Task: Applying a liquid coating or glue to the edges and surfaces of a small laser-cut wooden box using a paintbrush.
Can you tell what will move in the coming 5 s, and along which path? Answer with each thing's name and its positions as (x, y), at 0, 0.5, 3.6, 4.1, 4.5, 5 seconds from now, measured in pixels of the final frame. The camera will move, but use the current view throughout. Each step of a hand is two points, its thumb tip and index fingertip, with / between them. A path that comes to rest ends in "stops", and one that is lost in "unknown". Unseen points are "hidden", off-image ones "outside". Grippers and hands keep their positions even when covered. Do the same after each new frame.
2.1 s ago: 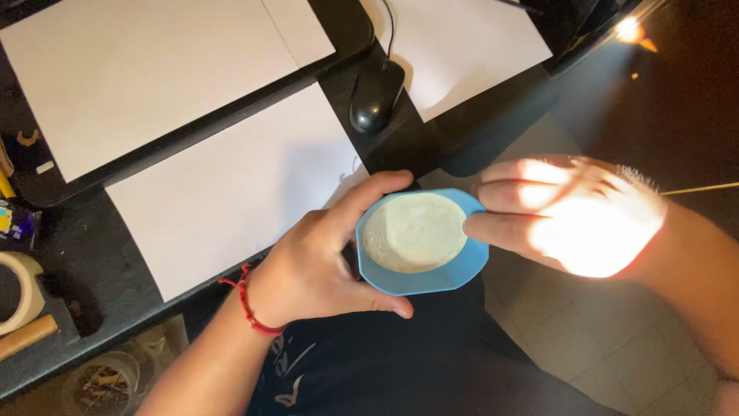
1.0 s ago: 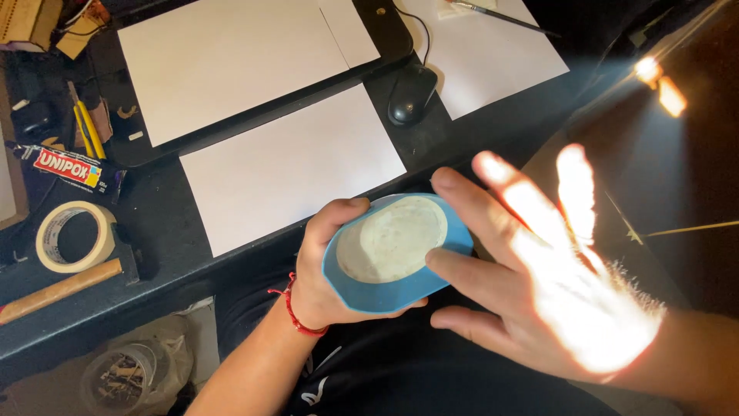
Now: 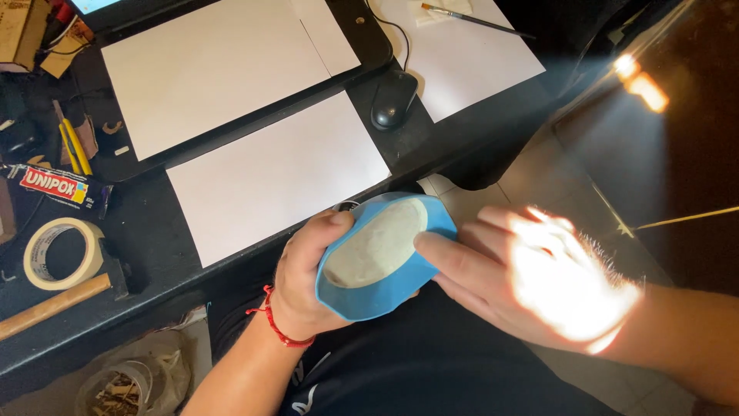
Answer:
small blue dish: (383, 255) (405, 253) (479, 82) stops
small plastic bottle with black label: hidden hidden hidden hidden (331, 288) (396, 209)
left hand: (408, 290)/(341, 219) (423, 322)/(374, 200) unknown
right hand: (440, 260)/(425, 237) (471, 238)/(441, 176) unknown

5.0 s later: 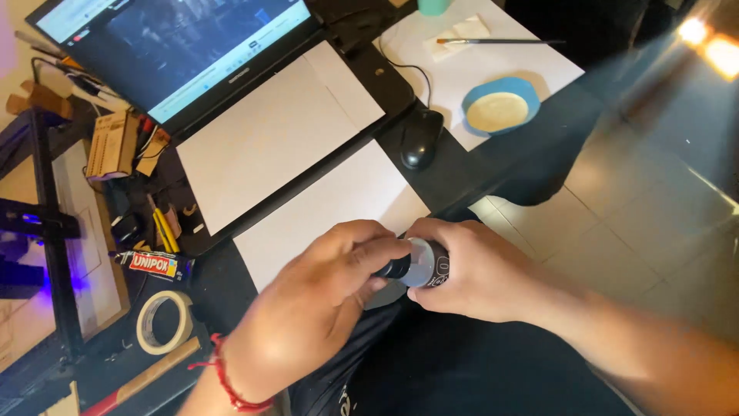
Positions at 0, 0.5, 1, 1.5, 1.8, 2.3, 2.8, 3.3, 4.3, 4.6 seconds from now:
small plastic bottle with black label: (427, 263) (457, 235) (499, 198) (518, 186) (523, 188) (589, 80) (562, 78) (558, 86) (549, 87) (556, 80)
black bottle cap: (394, 261) (435, 227) (479, 179) (480, 167) (467, 171) (410, 195) (398, 203) stops
left hand: (375, 278)/(409, 246) (437, 215)/(385, 242) (482, 193)/(485, 185) (472, 163)/(497, 166) (455, 178)/(483, 159) (419, 212)/(404, 188) (405, 220)/(392, 195) stops
right hand: (411, 291)/(410, 262) (451, 244)/(459, 219) (480, 210)/(502, 185) (483, 196)/(510, 171) (495, 204)/(516, 162) (581, 104)/(576, 69) (575, 96)/(557, 64) (569, 102)/(550, 68) (545, 114)/(533, 78) (556, 105)/(539, 84)

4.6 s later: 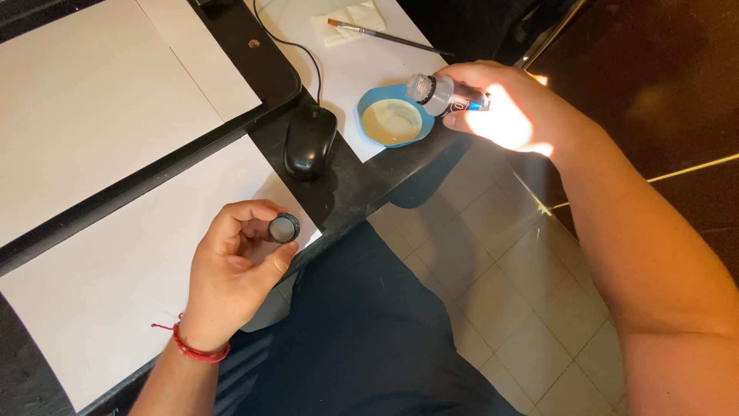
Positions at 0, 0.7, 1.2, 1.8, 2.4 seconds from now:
small plastic bottle with black label: (450, 96) (439, 134) (371, 248) (358, 284) (391, 299)
black bottle cap: (284, 228) (299, 221) (311, 199) (322, 249) (321, 255)
left hand: (294, 248)/(276, 220) (301, 241)/(297, 207) (300, 235)/(298, 183) (309, 306)/(304, 247) (331, 329)/(316, 253)
right hand: (449, 122)/(434, 96) (449, 127)/(418, 134) (412, 212)/(345, 216) (367, 295)/(342, 231) (361, 305)/(368, 243)

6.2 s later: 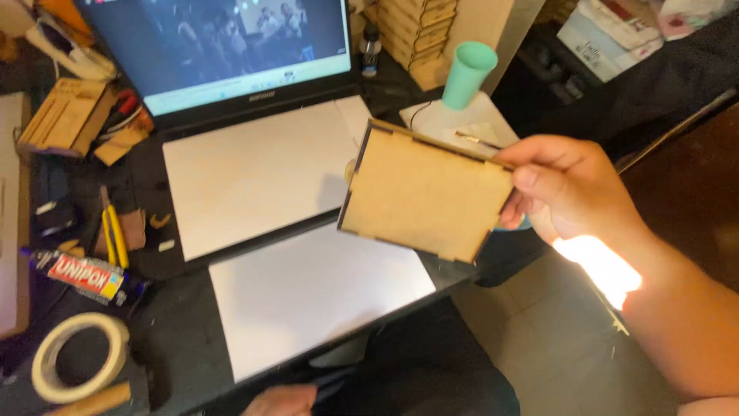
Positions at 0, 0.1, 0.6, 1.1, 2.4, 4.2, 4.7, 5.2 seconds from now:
engraved laser-cut wooden box: (425, 192) (416, 253) (367, 376) (371, 396) outside hidden hidden (340, 379)
black-handled paintbrush: (487, 143) (487, 143) (487, 143) (487, 143) (487, 143) (487, 143) (503, 150) (533, 156)
left hand: (317, 407)/outside (336, 401)/(300, 330) (406, 414)/(299, 309) (350, 404)/(310, 321) outside/(311, 383) unknown
right hand: (519, 179)/(495, 164) (509, 229)/(484, 210) outside/(435, 385) outside/(429, 387) outside/(416, 404) (445, 335)/(446, 331) (509, 152)/(494, 149) (568, 168)/(528, 170)

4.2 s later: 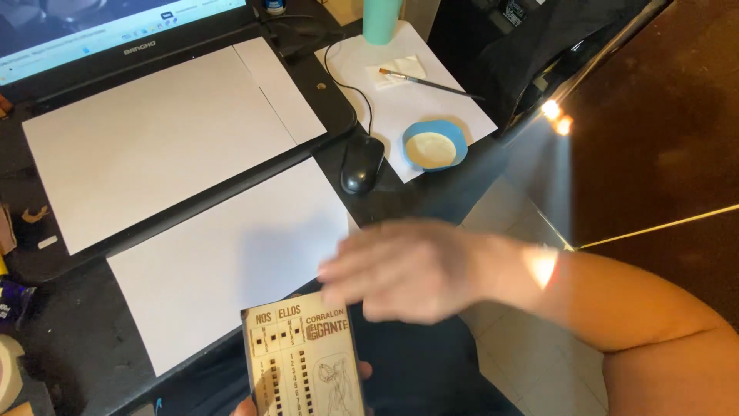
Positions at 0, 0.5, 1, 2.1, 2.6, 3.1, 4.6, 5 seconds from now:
small blue dish: (434, 146) (434, 146) (434, 146) (436, 144) (324, 207) (268, 252) stops
engraved laser-cut wooden box: hidden hidden (294, 346) (290, 344) (156, 355) (201, 410) (231, 376) (241, 378)
black-handled paintbrush: (431, 84) (435, 87) (458, 86) (496, 121) (383, 165) (334, 192) (351, 173) (334, 311)
right hand: (366, 286)/(368, 282) (440, 88)/(427, 87) (492, 93)/(455, 102) (473, 129)/(475, 123) (357, 178)/(352, 171) (299, 201)/(292, 196) (335, 171)/(334, 185) (279, 328)/(279, 312)

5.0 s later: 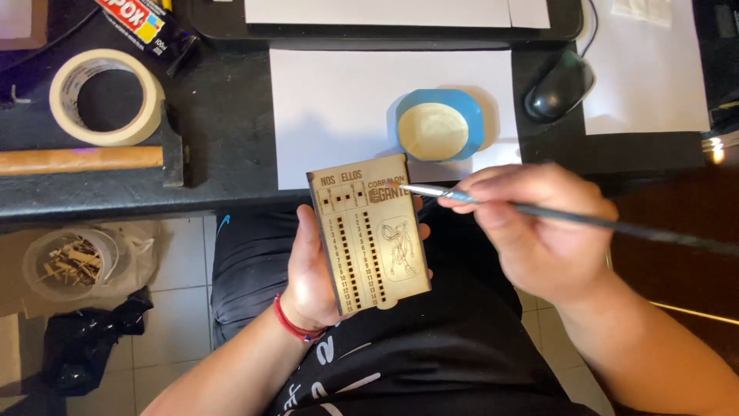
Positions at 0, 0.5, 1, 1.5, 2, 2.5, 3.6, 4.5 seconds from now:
engraved laser-cut wooden box: (369, 235) (369, 247) (377, 258) (381, 269) (386, 275) (387, 274) (400, 280) (404, 282)
black-handled paintbrush: (566, 217) (555, 293) (566, 281) (604, 314) (558, 349) (562, 364) (593, 350) (563, 349)
left hand: (302, 210)/(401, 187) (301, 225)/(407, 208) (312, 234)/(414, 224) (318, 239)/(421, 218) (321, 244)/(426, 233) (325, 246)/(430, 236) (341, 253)/(433, 240) (346, 246)/(439, 243)
right hand: (481, 205)/(478, 188) (463, 264)/(459, 243) (465, 259)/(458, 245) (477, 258)/(485, 243) (475, 318)/(483, 295) (467, 324)/(473, 303) (472, 306)/(469, 295) (437, 306)/(436, 294)

